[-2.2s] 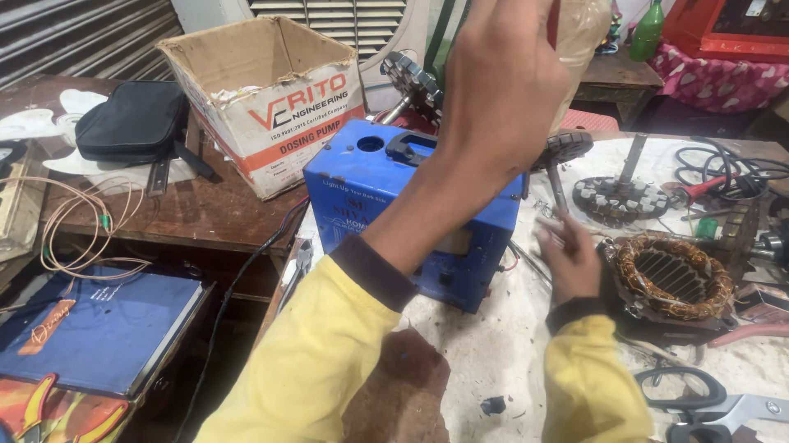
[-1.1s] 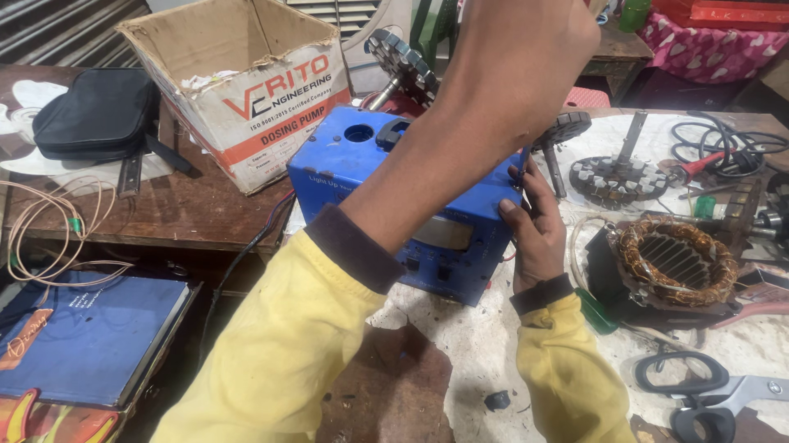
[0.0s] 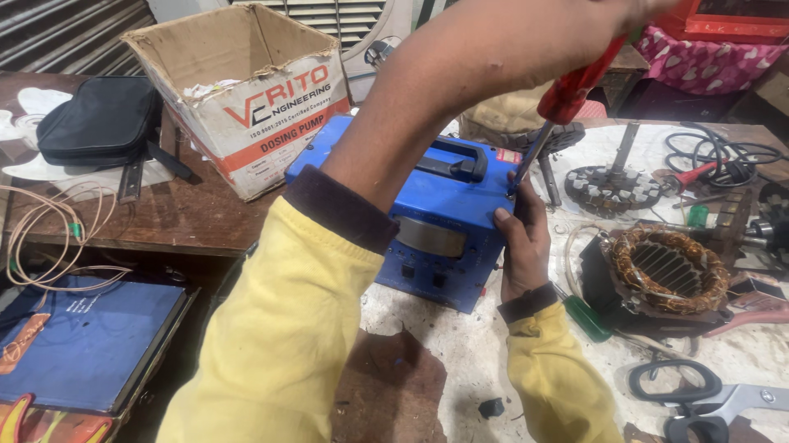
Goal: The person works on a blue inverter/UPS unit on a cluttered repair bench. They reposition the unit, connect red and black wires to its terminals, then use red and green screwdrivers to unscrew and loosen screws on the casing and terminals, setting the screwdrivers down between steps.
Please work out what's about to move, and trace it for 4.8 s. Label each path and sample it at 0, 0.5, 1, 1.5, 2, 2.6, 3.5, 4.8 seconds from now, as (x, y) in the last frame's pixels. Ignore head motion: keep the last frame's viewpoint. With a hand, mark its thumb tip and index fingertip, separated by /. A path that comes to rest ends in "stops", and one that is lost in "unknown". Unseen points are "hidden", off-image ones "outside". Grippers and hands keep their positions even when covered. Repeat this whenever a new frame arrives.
red-handled screwdriver: (563, 101) (529, 156) outside outside hidden hidden (536, 124) (530, 148)
left hand: outside/(623, 21) outside/(621, 16) outside outside (642, 17)/outside (652, 26)/outside outside outside
right hand: (501, 216)/(516, 179) (504, 218)/(515, 188) (507, 219)/(522, 180) (507, 222)/(517, 185) (510, 215)/(512, 190) (509, 218)/(512, 186) (507, 225)/(511, 193) (511, 206)/(514, 196)

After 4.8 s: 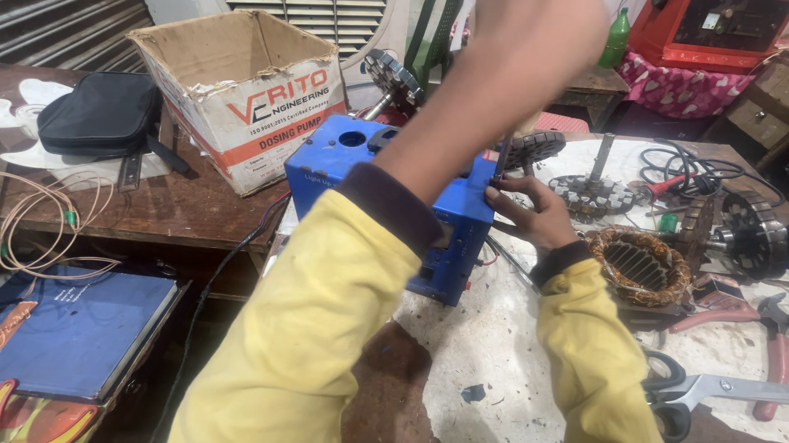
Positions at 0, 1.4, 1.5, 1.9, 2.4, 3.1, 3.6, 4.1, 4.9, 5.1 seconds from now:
red-handled screwdriver: (508, 138) (493, 146) (491, 147) (420, 268) (380, 337) (422, 334) (422, 334) (422, 334) (412, 336) (402, 336)
right hand: (493, 197)/(497, 189) (490, 191)/(490, 184) (490, 191)/(489, 184) (488, 191)/(485, 175) (494, 192)/(489, 178) (493, 203)/(502, 177) (485, 221)/(499, 186) (527, 288)/(516, 268) (565, 225)/(549, 212) (535, 161)/(524, 149)

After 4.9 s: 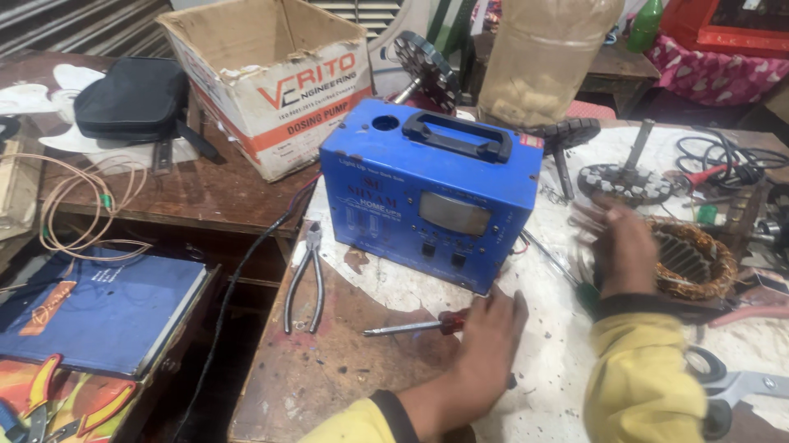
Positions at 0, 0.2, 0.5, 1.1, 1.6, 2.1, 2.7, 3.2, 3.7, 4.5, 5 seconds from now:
red-handled screwdriver: (451, 322) (442, 322) (432, 180) outside outside outside (326, 27) (332, 30) (327, 26) (319, 19) (333, 22)
left hand: (505, 360)/(519, 287) (500, 352)/(507, 289) (428, 211)/(411, 155) outside outside outside outside outside unknown
right hand: (614, 212)/(595, 199) (589, 145)/(575, 132) (461, 183)/(474, 143) (422, 196)/(457, 131) (422, 196)/(456, 131) (422, 196)/(457, 132) (422, 195)/(457, 133) (422, 195)/(457, 133) (422, 194)/(459, 133) (381, 143)/(400, 124) (352, 134)/(347, 107)

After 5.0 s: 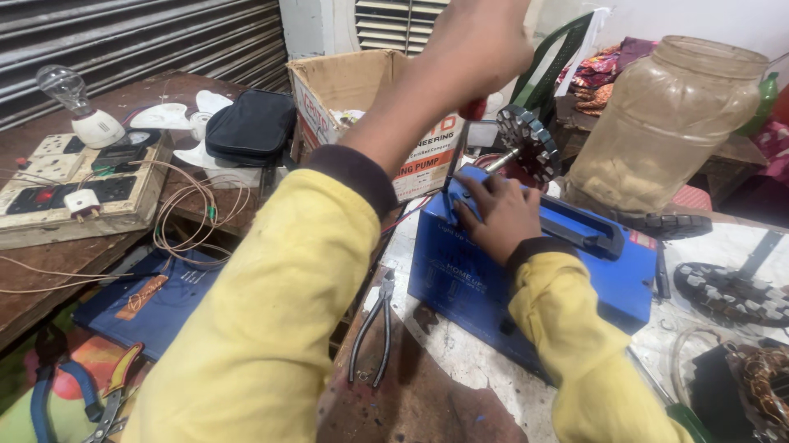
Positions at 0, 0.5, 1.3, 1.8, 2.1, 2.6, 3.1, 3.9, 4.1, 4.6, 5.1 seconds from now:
red-handled screwdriver: (472, 110) (460, 145) (462, 119) (416, 235) (387, 310) (445, 348) stops
left hand: (515, 39)/(512, 33) (540, 13)/(535, 14) (505, 16)/outside unknown
right hand: (462, 209)/(462, 182) (462, 200)/(454, 183) (464, 197)/(449, 181) (451, 188)/(451, 177) (445, 192)/(450, 184) (445, 197)/(441, 185) (500, 169)/(490, 161) (517, 236)/(512, 222) (528, 230)/(537, 221) (560, 271)/(550, 258) (570, 281)/(563, 264)

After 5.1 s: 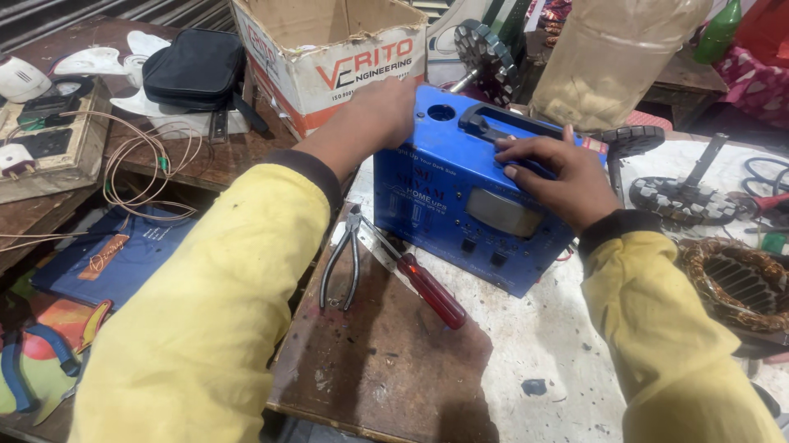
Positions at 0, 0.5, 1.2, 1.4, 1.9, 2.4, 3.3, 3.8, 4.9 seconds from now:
red-handled screwdriver: (413, 271) (413, 271) (413, 271) (413, 271) (413, 269) (394, 271) (493, 355) (496, 356) (492, 343)
left hand: (409, 111)/(405, 95) (395, 113)/(401, 108) (551, 332)/(561, 322) (564, 343)/(593, 327) (464, 345)/(483, 310) (442, 307)/(412, 272) (489, 419)/(492, 359) (492, 421)/(497, 362) (495, 396)/(480, 367)
right hand: (514, 171)/(507, 155) (543, 161)/(550, 149) (583, 231)/(560, 202) (581, 224)/(559, 193) (553, 257)/(558, 182) (544, 263)/(576, 184) (550, 273)/(583, 183) (543, 275)/(597, 184) (542, 274)/(598, 184)

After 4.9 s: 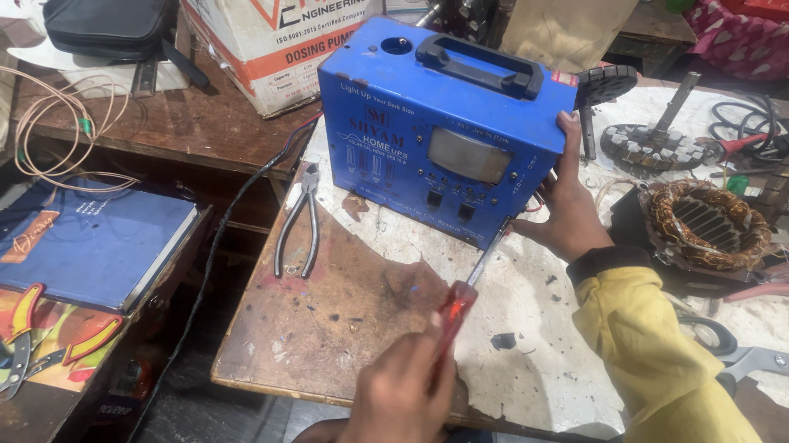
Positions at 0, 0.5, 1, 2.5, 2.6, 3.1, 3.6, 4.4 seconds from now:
red-handled screwdriver: (460, 300) (467, 315) (447, 315) (430, 361) (433, 352) (437, 331) (437, 342) (442, 329)
left hand: (456, 353)/(439, 325) (438, 356)/(458, 337) (447, 360)/(429, 339) (446, 393)/(409, 400) (454, 387)/(416, 396) (424, 384)/(414, 367) (455, 398)/(416, 373) (445, 380)/(404, 354)
right hand: (508, 222)/(566, 115) (507, 224)/(562, 118) (500, 230)/(561, 121) (482, 252)/(518, 220) (484, 251)/(517, 224) (485, 244)/(506, 229) stops

